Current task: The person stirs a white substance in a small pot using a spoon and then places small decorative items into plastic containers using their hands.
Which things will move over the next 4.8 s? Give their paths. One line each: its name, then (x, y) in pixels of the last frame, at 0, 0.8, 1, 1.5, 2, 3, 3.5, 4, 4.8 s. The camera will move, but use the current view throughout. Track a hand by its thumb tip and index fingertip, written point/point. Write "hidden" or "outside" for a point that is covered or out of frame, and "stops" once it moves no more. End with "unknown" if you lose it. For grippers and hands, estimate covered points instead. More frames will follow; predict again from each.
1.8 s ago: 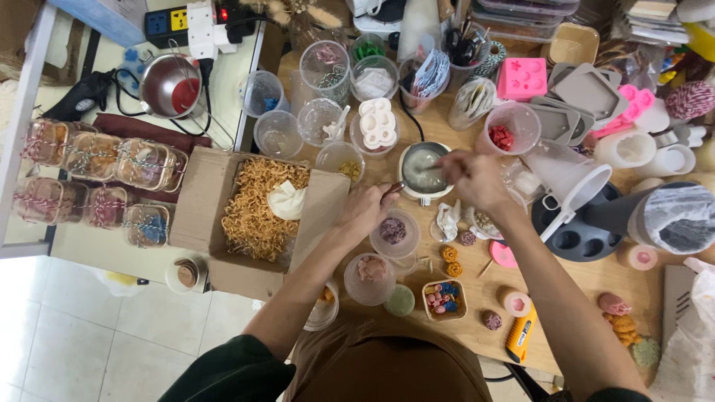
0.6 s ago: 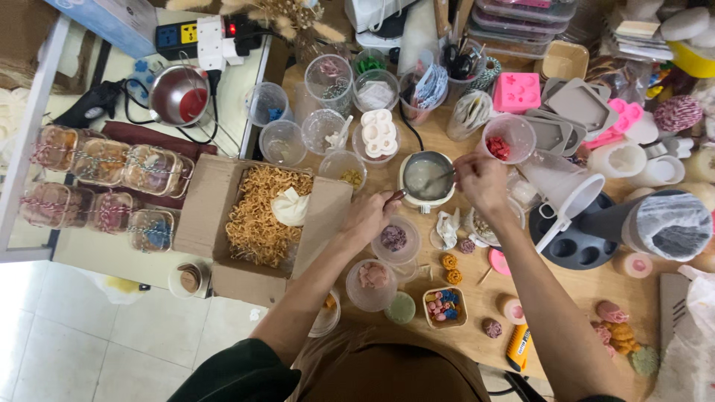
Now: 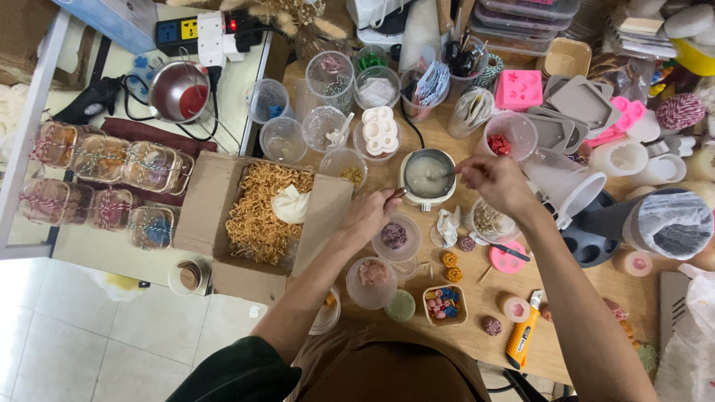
thin metal spoon: (446, 175) (449, 184) (442, 178) (441, 202) (454, 194) (444, 188) (450, 188) (446, 178) (461, 180)
right hand: (467, 172)/(460, 170) (458, 187)/(452, 182) (461, 180)/(457, 174) (458, 220)/(451, 207) (471, 188)/(466, 190) (456, 190)/(451, 187) (473, 177)/(465, 182) (462, 167)/(457, 170) (475, 170)/(472, 168)

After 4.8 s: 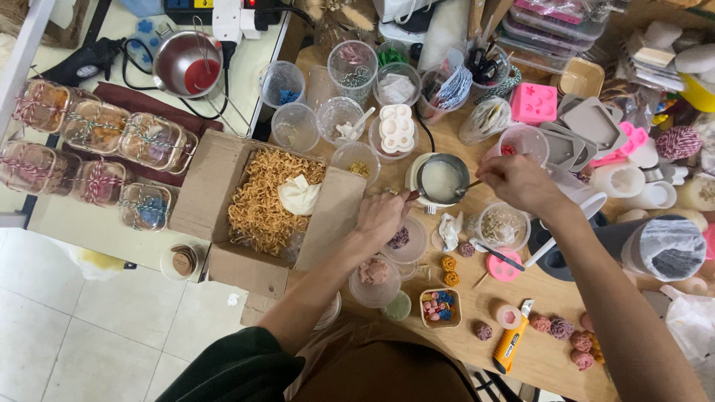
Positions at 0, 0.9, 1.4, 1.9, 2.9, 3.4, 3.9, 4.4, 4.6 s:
thin metal spoon: (470, 185) (460, 160) (469, 172) (463, 180) (461, 183) (467, 177) (467, 175) (465, 180) (462, 184)
left hand: (408, 203)/(404, 199) (408, 200)/(401, 203) (407, 201)/(399, 204) (407, 198)/(405, 191) (409, 207)/(403, 204) (387, 219)/(387, 211) (385, 225)/(383, 220) (388, 227)/(386, 222) (403, 213)/(402, 206)
right hand: (486, 177)/(482, 174) (479, 162)/(470, 159) (474, 176)/(479, 164) (479, 183)/(474, 180) (480, 182)/(473, 177) (485, 179)/(479, 175) (485, 176)/(477, 171) (483, 178)/(476, 174) (479, 181)/(471, 176)

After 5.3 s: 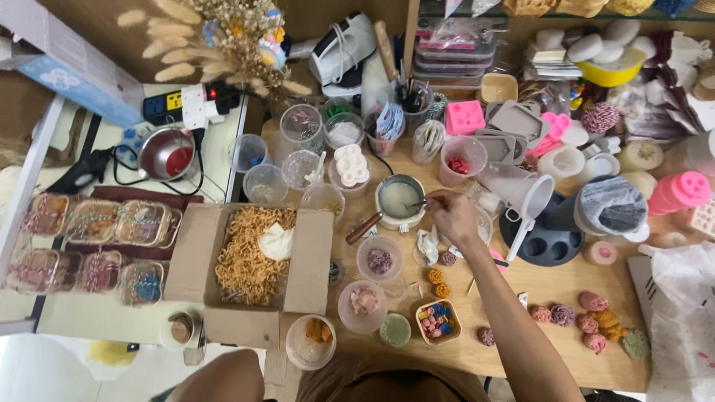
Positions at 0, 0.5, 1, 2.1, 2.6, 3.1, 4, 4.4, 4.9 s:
thin metal spoon: (418, 203) (419, 196) (411, 198) (405, 200) (395, 204) (386, 207) (387, 208) (392, 207) (396, 206)
left hand: (259, 226)/(262, 209) (197, 215)/(202, 202) (258, 212)/(264, 205) (360, 230)/(363, 223) (360, 231)/(364, 221) (357, 234)/(361, 228) (356, 242)/(360, 233) (355, 238)/(363, 223) (357, 230)/(360, 221)
right hand: (433, 203)/(428, 199) (433, 197)/(429, 189) (421, 197)/(418, 193) (417, 198)/(415, 197) (405, 205)/(404, 204) (391, 208)/(391, 207) (394, 209)/(390, 207) (407, 211)/(401, 209) (407, 210)/(405, 207)

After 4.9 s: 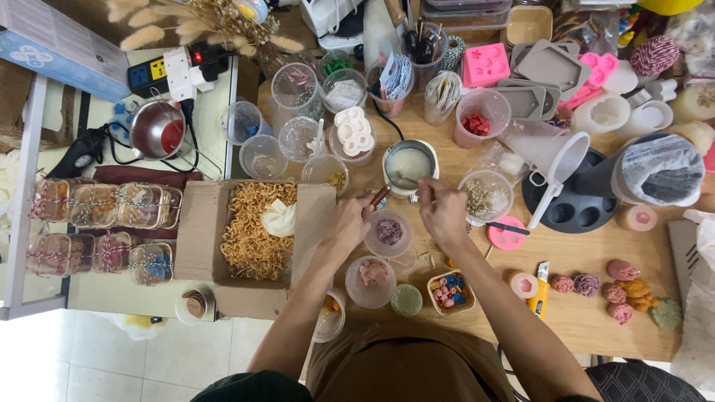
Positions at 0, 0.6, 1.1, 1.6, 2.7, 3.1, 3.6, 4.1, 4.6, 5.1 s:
thin metal spoon: (411, 181) (410, 181) (414, 179) (410, 170) (430, 181) (430, 181) (430, 181) (430, 181) (417, 165) (418, 171)
left hand: (369, 207)/(372, 196) (369, 213)/(372, 203) (367, 209)/(373, 199) (369, 210)/(374, 204) (365, 228)/(360, 209) (367, 227)/(360, 208) (365, 221)/(365, 199) (356, 226)/(361, 198) (362, 223)/(365, 207) (365, 227)/(364, 199)
right hand: (424, 185)/(421, 182) (425, 179)/(418, 178) (433, 173)/(426, 178) (422, 163)/(419, 169) (410, 198)/(410, 204) (419, 197)/(406, 202) (417, 200)/(408, 206) (408, 204)/(421, 202) (429, 165)/(427, 158) (424, 162)/(420, 159)

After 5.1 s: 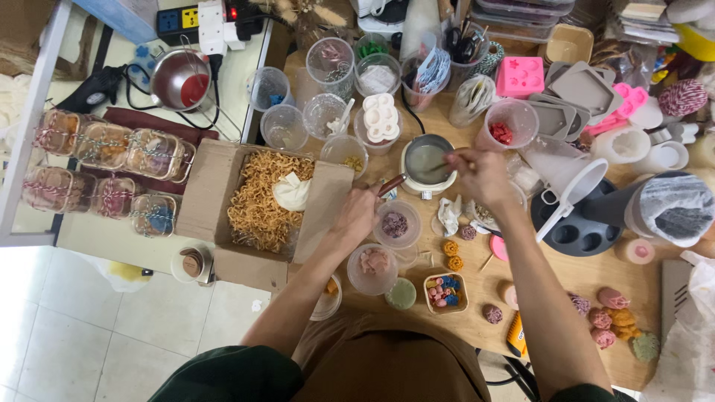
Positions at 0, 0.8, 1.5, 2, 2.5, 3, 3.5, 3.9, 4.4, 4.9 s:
small metal pot with wooden handle: (428, 160) (429, 160) (431, 162) (431, 160) (439, 156) (448, 171) (447, 172) (447, 171) (444, 173) (440, 163)
thin metal spoon: (440, 166) (443, 165) (442, 157) (463, 157) (474, 144) (464, 167) (447, 168) (473, 158) (468, 161) (468, 149)
left hand: (377, 213)/(381, 185) (378, 217)/(381, 184) (376, 212)/(380, 194) (391, 188)/(390, 183) (390, 191)/(389, 185) (395, 202)/(395, 196) (391, 203)/(390, 199) (391, 197)/(389, 191) (389, 196)/(389, 193) (387, 192)/(388, 185)
right hand: (449, 158)/(445, 154) (453, 161)/(451, 158) (466, 148)/(459, 145) (476, 154)/(471, 155) (493, 140)/(486, 138) (473, 169)/(468, 162) (470, 168)/(461, 164) (493, 158)/(490, 145) (487, 165)/(482, 156) (488, 155)/(483, 151)

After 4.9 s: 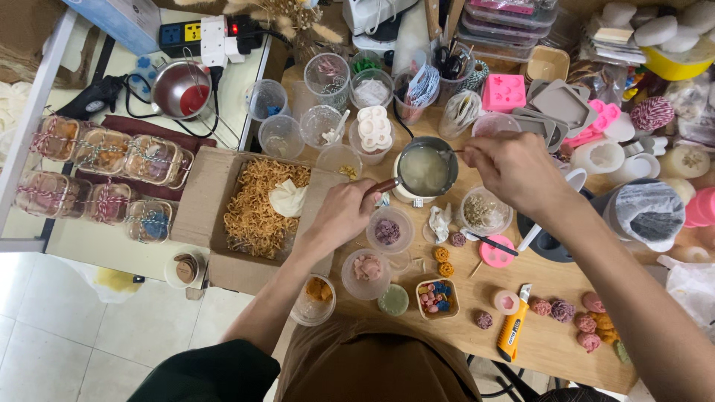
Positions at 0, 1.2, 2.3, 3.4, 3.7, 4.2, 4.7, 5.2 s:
small metal pot with wooden handle: (427, 168) (426, 180) (426, 179) (430, 169) (430, 203) stops
thin metal spoon: (452, 152) (455, 189) (451, 187) (453, 187) (453, 187) (453, 187) hidden hidden
left hand: (377, 193)/(378, 188) (376, 213)/(376, 205) (375, 209)/(377, 202) (390, 193)/(385, 174) (361, 133)/(386, 126) (191, 198)/(217, 189) (92, 262)/(116, 253) (55, 234)/(69, 235)
right hand: (471, 157)/(467, 154) (481, 180)/(471, 181) (473, 192)/(466, 185) (491, 200)/(486, 199) (419, 216)/(386, 218) (303, 302)/(294, 295) (225, 321)/(224, 303) (163, 316)/(164, 305)

